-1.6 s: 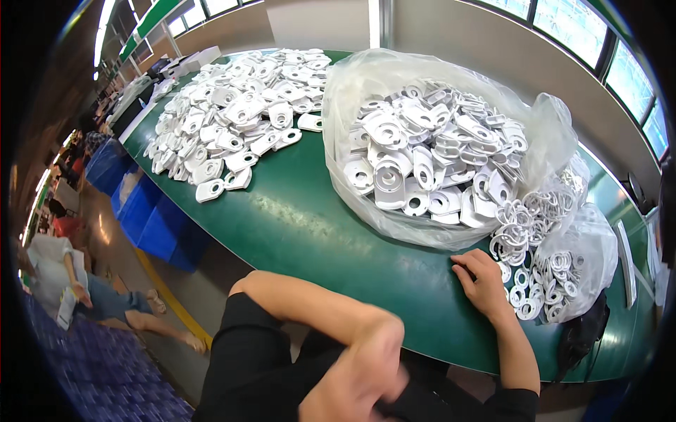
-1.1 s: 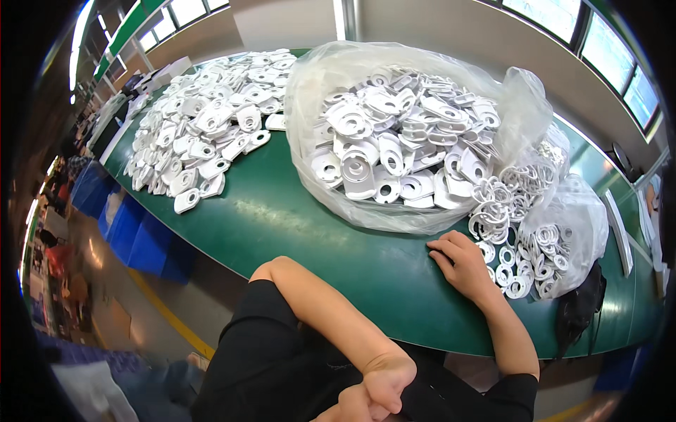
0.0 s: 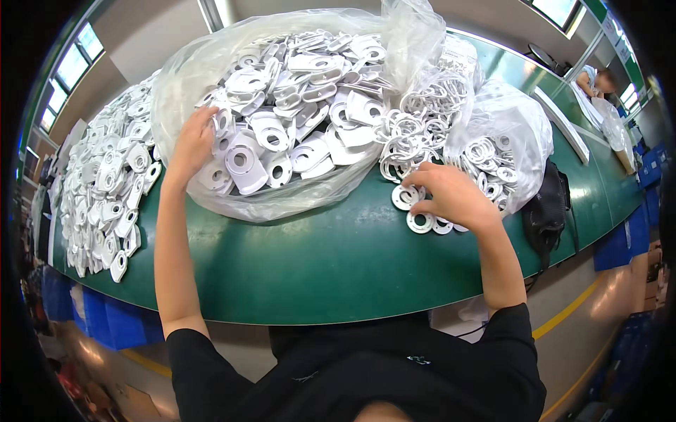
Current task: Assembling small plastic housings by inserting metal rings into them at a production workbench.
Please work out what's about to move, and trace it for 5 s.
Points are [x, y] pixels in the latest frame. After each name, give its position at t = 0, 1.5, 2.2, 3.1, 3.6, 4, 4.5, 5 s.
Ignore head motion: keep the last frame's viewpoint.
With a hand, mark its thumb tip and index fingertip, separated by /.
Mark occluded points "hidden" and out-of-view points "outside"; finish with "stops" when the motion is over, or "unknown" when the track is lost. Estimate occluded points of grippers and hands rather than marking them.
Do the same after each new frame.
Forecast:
white plastic housing: [221, 119] [339, 210] [350, 206] [345, 209] [357, 228] [354, 210] [361, 221] [352, 216]
flat white ring: [406, 196] [340, 195] [354, 194] [351, 196] [366, 219] [353, 195] [361, 221] [349, 205]
white split ring: hidden [401, 161] [415, 136] [350, 194] [366, 218] [354, 194] [361, 220] [350, 204]
left hand: [216, 125]/[215, 108] [340, 193]/[347, 193] [355, 217]/[357, 187] [350, 209]/[356, 190] [361, 218]/[360, 217] [344, 203]/[352, 206] [352, 207]/[352, 220] [353, 204]/[350, 203]
right hand: [416, 208]/[412, 188] [410, 159]/[407, 149] [423, 144]/[420, 135] [381, 215]/[363, 210] [371, 207]/[368, 201] [371, 186]/[364, 186] [367, 206]/[360, 202] [365, 199]/[359, 196]

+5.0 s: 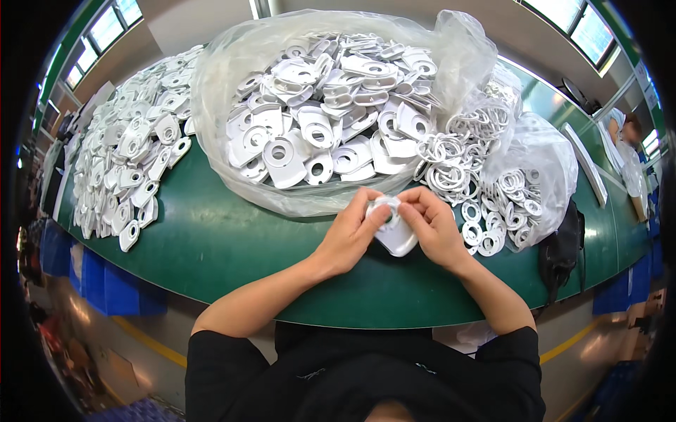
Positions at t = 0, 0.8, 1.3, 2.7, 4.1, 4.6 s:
white plastic housing: [392, 227] [337, 143] hidden hidden hidden hidden
white plastic housing: hidden hidden hidden [363, 166] [381, 215] [388, 221]
flat white ring: [384, 214] [331, 128] hidden hidden hidden hidden
flat white ring: [441, 244] [441, 244] [441, 244] [437, 240] [384, 201] [392, 208]
white split ring: [384, 213] [331, 128] hidden hidden hidden hidden
white split ring: hidden hidden hidden hidden [474, 147] [394, 208]
left hand: [389, 214]/[384, 212] [331, 148]/[335, 144] [145, 85]/[149, 90] [349, 105]/[386, 146] [389, 224]/[393, 196] [384, 234]/[397, 199]
right hand: [401, 211]/[395, 207] [438, 205]/[426, 196] unknown

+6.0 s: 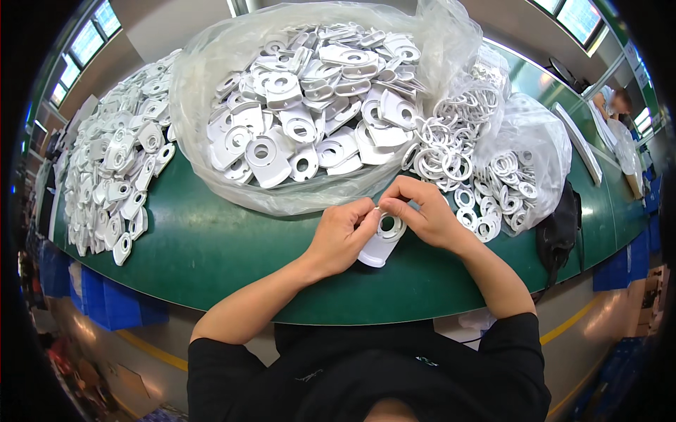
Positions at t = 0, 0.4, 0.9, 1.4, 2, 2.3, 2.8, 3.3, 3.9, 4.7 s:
white plastic housing: [382, 238] [385, 208] [387, 217] [376, 205] [387, 208] [236, 95] hidden hidden hidden hidden
white plastic housing: hidden hidden hidden hidden hidden hidden hidden [282, 72] [379, 229] [370, 216]
flat white ring: [389, 224] [379, 192] [382, 215] [372, 190] [389, 193] hidden hidden hidden hidden hidden
flat white ring: [437, 205] [437, 205] [437, 205] [437, 205] [437, 205] [437, 205] [437, 205] [437, 205] [387, 209] [372, 202]
white split ring: [389, 224] [379, 191] [382, 214] [372, 189] [389, 192] hidden hidden hidden hidden hidden
left hand: [377, 215]/[371, 226] [369, 201]/[372, 201] [369, 201]/[367, 211] [377, 206]/[365, 189] [381, 219]/[387, 192] [227, 98]/[237, 104] [219, 82]/[215, 77] [300, 91]/[273, 70] [376, 198]/[398, 205] [374, 203]/[379, 200]
right hand: [385, 209]/[387, 206] [393, 183]/[384, 185] [386, 197]/[379, 195] [384, 189]/[384, 185] [402, 198]/[398, 184] [403, 183]/[396, 182] [401, 188]/[397, 182] [460, 202]/[469, 197] [398, 233]/[395, 198] [465, 136]/[463, 136]

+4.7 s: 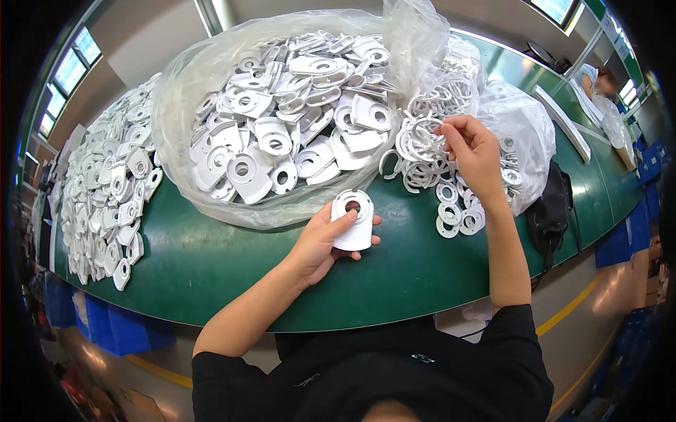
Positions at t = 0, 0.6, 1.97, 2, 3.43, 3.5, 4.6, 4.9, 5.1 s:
white plastic housing: [353, 220] [354, 217] [363, 223] [363, 224] [374, 234] [376, 236] [303, 150] hidden hidden
flat white ring: [353, 207] [354, 204] [369, 212] [370, 213] [365, 228] [367, 229] hidden hidden hidden
white split ring: [428, 133] [432, 125] [370, 211] [371, 212] [365, 228] [367, 229] hidden hidden hidden
left hand: [355, 208]/[362, 204] [362, 215]/[364, 201] [366, 227]/[368, 199] [368, 229]/[370, 201] [353, 211]/[347, 224] [353, 210]/[348, 222] [301, 169]/[298, 154] [146, 107]/[138, 105] [206, 149]/[195, 124]
right hand: [440, 131]/[438, 131] [458, 118]/[448, 114] [383, 195]/[373, 185] [381, 199]/[372, 190] [367, 209]/[372, 208] [369, 210]/[374, 210] [391, 181]/[391, 183] [432, 148]/[431, 139] [452, 167]/[454, 158]

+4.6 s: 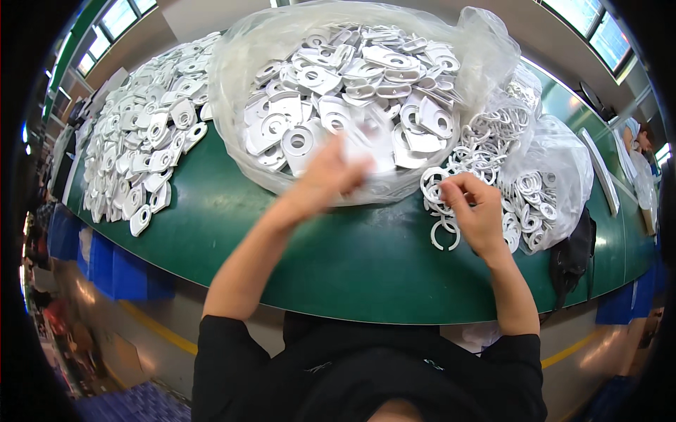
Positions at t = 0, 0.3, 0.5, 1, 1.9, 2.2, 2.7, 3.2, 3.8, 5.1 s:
white plastic housing: [267, 132] [267, 132] [267, 132] [275, 107] [393, 202] [398, 202] [402, 205] [405, 209] [400, 209] [410, 217]
flat white ring: [489, 211] [489, 211] [489, 211] [489, 209] [396, 187] [403, 187] [407, 191] [411, 195] [406, 194] [406, 215]
white split ring: hidden hidden hidden hidden [434, 181] [436, 185] [429, 185] [409, 194] [404, 194] [405, 215]
left hand: [362, 155]/[359, 140] [209, 56]/[198, 54] [262, 113]/[255, 86] [279, 106]/[281, 102] [393, 192]/[403, 184] [396, 196]/[406, 182] [404, 215]/[407, 185] [410, 212]/[413, 188] [402, 205]/[409, 188] [396, 196]/[401, 206]
right hand: [443, 187]/[442, 190] [487, 165]/[487, 157] [499, 188]/[501, 180] [489, 212]/[498, 212] [442, 187]/[440, 174] [442, 184]/[441, 169] [447, 177]/[446, 183] [420, 191]/[425, 200] [414, 202]/[426, 203] [419, 200]/[415, 197]

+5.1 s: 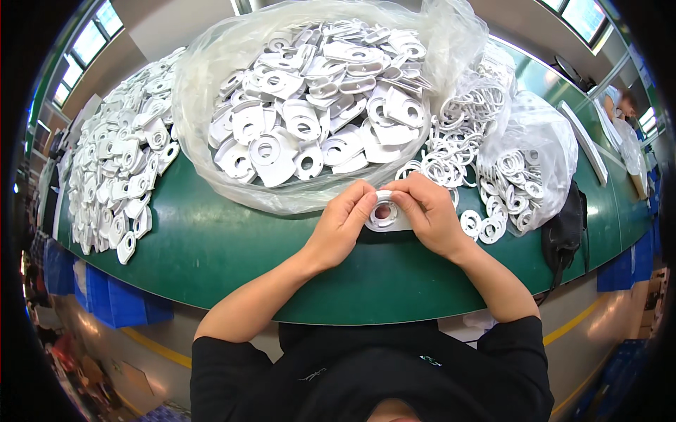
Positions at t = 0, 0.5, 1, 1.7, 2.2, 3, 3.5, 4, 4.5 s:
white plastic housing: [271, 160] [271, 160] [271, 160] [271, 160] [269, 155] [388, 203] [370, 195] [379, 199] [380, 199]
flat white ring: [383, 212] [376, 203] [382, 188] hidden hidden hidden hidden hidden hidden
flat white ring: [471, 222] [471, 222] [471, 222] [471, 222] [471, 222] [388, 186] [371, 180] [379, 185] [382, 185]
white split ring: [383, 211] [376, 202] [381, 187] hidden hidden hidden hidden hidden hidden
white split ring: hidden hidden hidden hidden hidden hidden [424, 190] [381, 181] [382, 183]
left hand: [371, 193]/[379, 203] [375, 195]/[371, 188] [388, 217]/[379, 183] [115, 78]/[120, 81] [272, 156]/[246, 148] [368, 171]/[399, 183] [361, 176]/[376, 173] [379, 214]/[383, 178] [375, 214]/[385, 177]
right hand: [396, 194]/[392, 192] [388, 201]/[387, 197] [391, 203]/[394, 187] [404, 183]/[401, 179] [467, 173]/[470, 161] [403, 200]/[404, 193] [432, 178]/[437, 171] [405, 200]/[401, 190] [408, 210]/[394, 198]

